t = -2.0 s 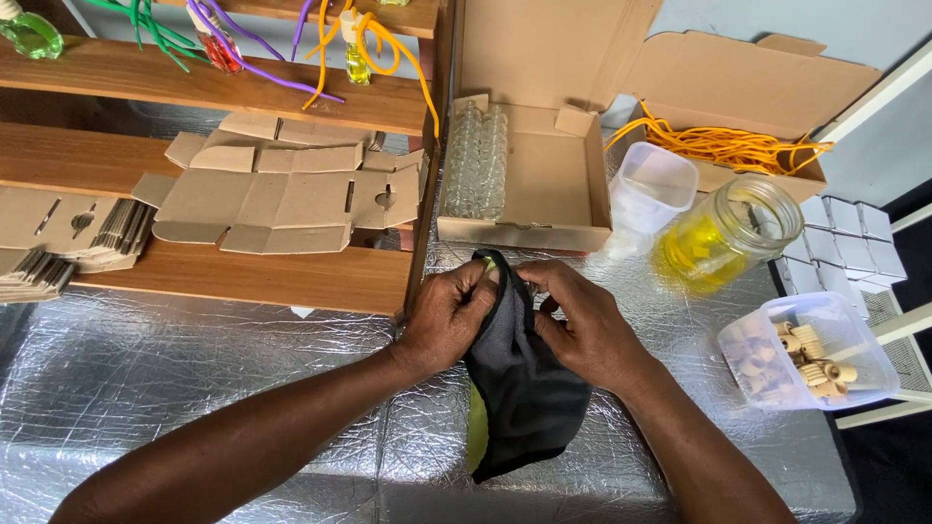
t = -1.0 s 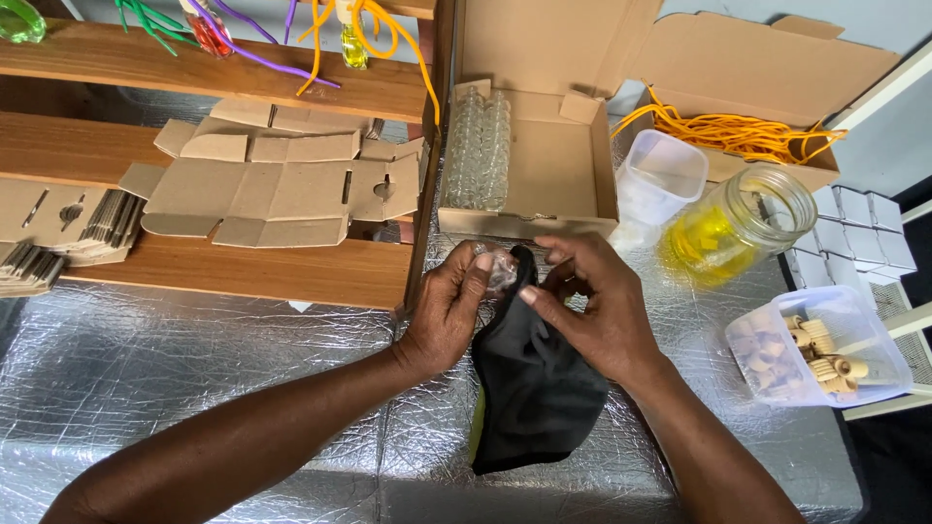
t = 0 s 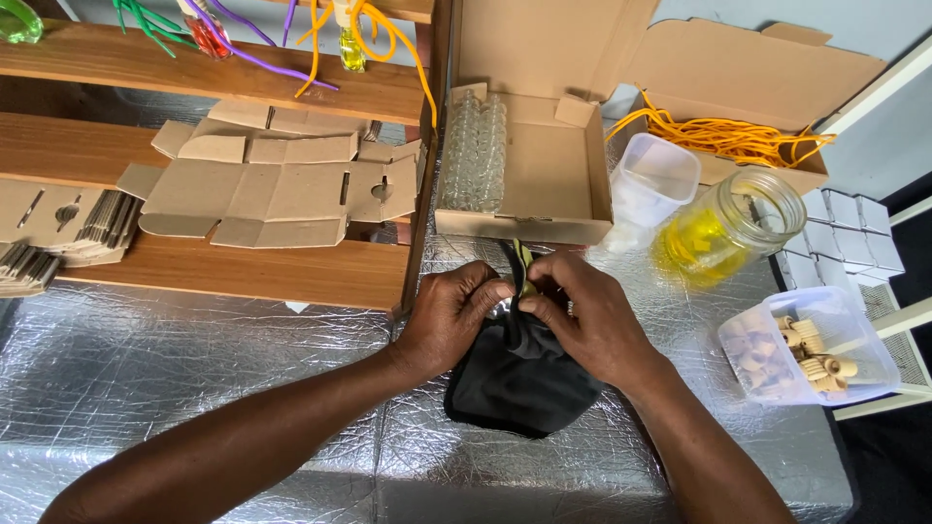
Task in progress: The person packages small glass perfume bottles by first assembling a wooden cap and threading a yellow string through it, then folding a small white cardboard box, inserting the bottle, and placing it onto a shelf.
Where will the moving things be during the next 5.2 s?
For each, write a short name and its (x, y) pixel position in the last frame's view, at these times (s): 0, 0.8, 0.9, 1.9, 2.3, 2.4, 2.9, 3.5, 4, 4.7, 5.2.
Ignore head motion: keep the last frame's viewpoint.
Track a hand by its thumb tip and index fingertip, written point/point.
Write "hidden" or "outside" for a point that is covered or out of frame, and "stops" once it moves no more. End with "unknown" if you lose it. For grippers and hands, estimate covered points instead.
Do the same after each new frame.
black and green cleaning cloth: (521, 364) (518, 395) (517, 391) (507, 385) (505, 381) stops
left hand: (506, 280)/(491, 306) (519, 308)/(523, 295) (519, 305)/(530, 292) (501, 303)/(528, 291) (520, 294)/(532, 296) (517, 292)/(529, 283) (507, 284)/(515, 285) (508, 292)/(517, 274) (518, 302)/(525, 297) (516, 302)/(523, 295) (513, 294)/(524, 290)
right hand: (520, 296)/(528, 270) (550, 276)/(544, 323) (555, 272)/(548, 320) (560, 267)/(548, 316) (556, 279)/(563, 309) (559, 276)/(557, 310) (559, 280)/(561, 314) (567, 267)/(559, 315) (562, 261)/(556, 316) (560, 260)/(557, 312) (560, 275)/(563, 308)

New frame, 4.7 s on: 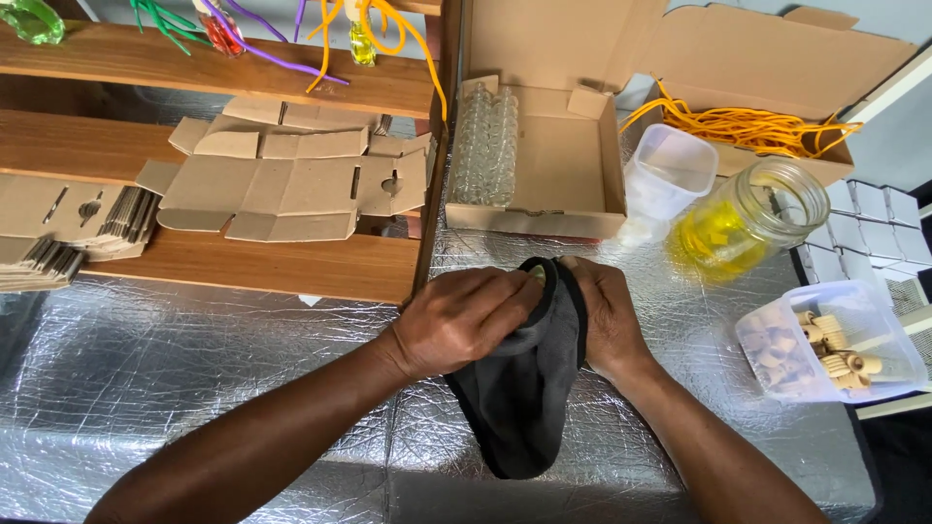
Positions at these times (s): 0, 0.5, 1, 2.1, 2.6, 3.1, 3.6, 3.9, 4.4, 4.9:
black and green cleaning cloth: (521, 373) (516, 371) (519, 368) (521, 371) (519, 369) (517, 370) (516, 367) (520, 370) (536, 324) (524, 363)
small clear glass perfume bottle: hidden hidden (520, 271) (523, 279) (520, 279) (517, 279) (509, 273) (504, 269) (497, 263) hidden
left hand: (527, 295)/(534, 288) (524, 288)/(536, 284) (521, 279)/(524, 263) (522, 286)/(526, 271) (529, 291)/(538, 282) (521, 285)/(531, 274) (514, 278)/(535, 278) (518, 288)/(532, 279) (509, 268)/(507, 245) (519, 299)/(525, 290)
right hand: (572, 253)/(569, 305) (573, 269)/(576, 302) (572, 260)/(571, 299) (581, 256)/(571, 302) (570, 255)/(561, 304) (569, 267)/(571, 301) (584, 264)/(576, 299) (569, 259)/(564, 306) (613, 247)/(589, 266) (540, 276)/(544, 277)

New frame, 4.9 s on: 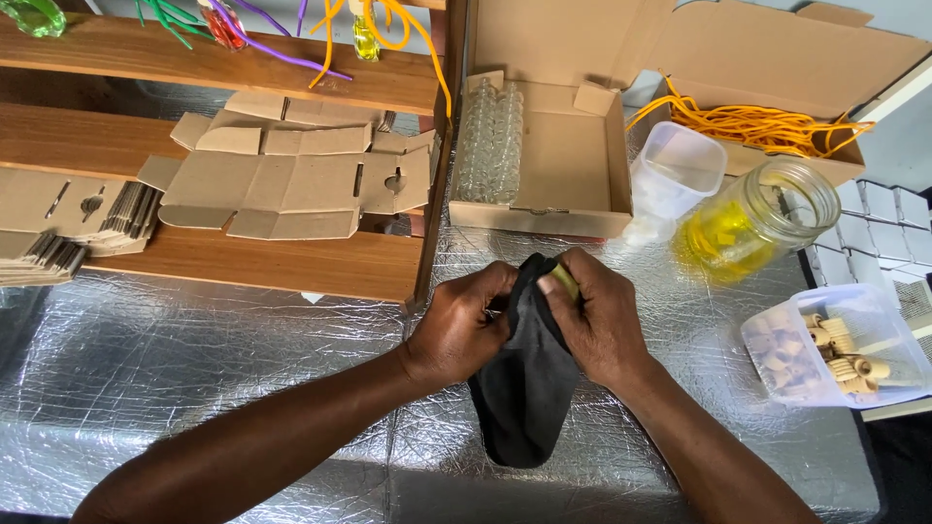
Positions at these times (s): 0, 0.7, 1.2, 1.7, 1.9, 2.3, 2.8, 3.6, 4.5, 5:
black and green cleaning cloth: (526, 364) (544, 309) (520, 338) (519, 326) (513, 327) (516, 331) (516, 325) (515, 331) (567, 306) (573, 292)
left hand: (521, 300)/(527, 290) (553, 324)/(531, 293) (550, 305)/(525, 265) (527, 261)/(526, 270) (540, 262)/(528, 274) (548, 275)/(531, 283) (505, 245)/(519, 272) (522, 256)/(509, 295) (543, 206)/(573, 254) (569, 271)/(557, 207)
right hand: (542, 277)/(547, 277) (586, 253)/(578, 255) (543, 289)/(528, 274) (546, 282)/(543, 278) (542, 288)/(544, 287) (541, 289)/(548, 288) (535, 284)/(539, 268) (535, 299)/(547, 264) (579, 263)/(578, 236) (584, 257)/(569, 215)

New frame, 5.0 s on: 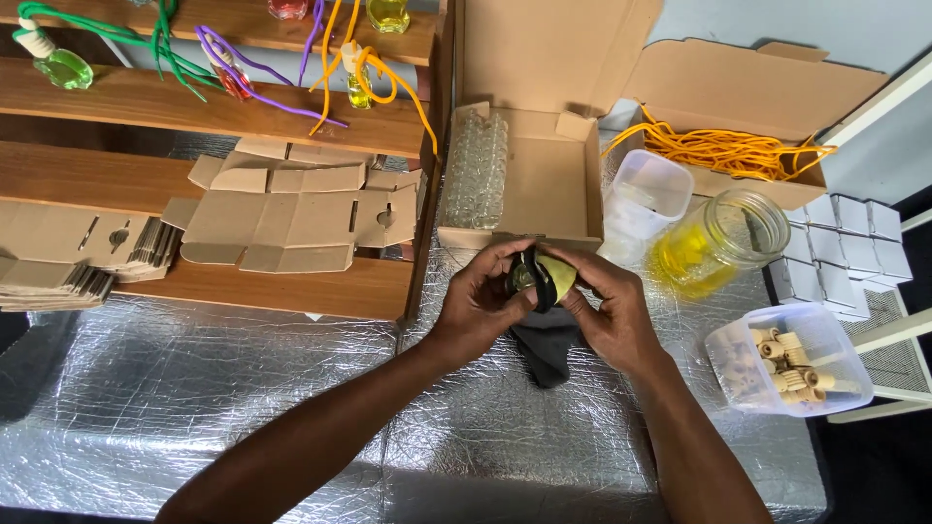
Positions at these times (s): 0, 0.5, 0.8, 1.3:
black and green cleaning cloth: (546, 313) (536, 309) (537, 319) (542, 334)
small clear glass perfume bottle: (521, 277) (524, 285) (534, 282) (541, 289)
left hand: (543, 294)/(533, 237) (535, 303)/(540, 239) (541, 303)/(547, 242) (547, 313)/(543, 269)
right hand: (556, 281)/(542, 245) (538, 297)/(537, 257) (552, 275)/(552, 254) (576, 265)/(563, 259)

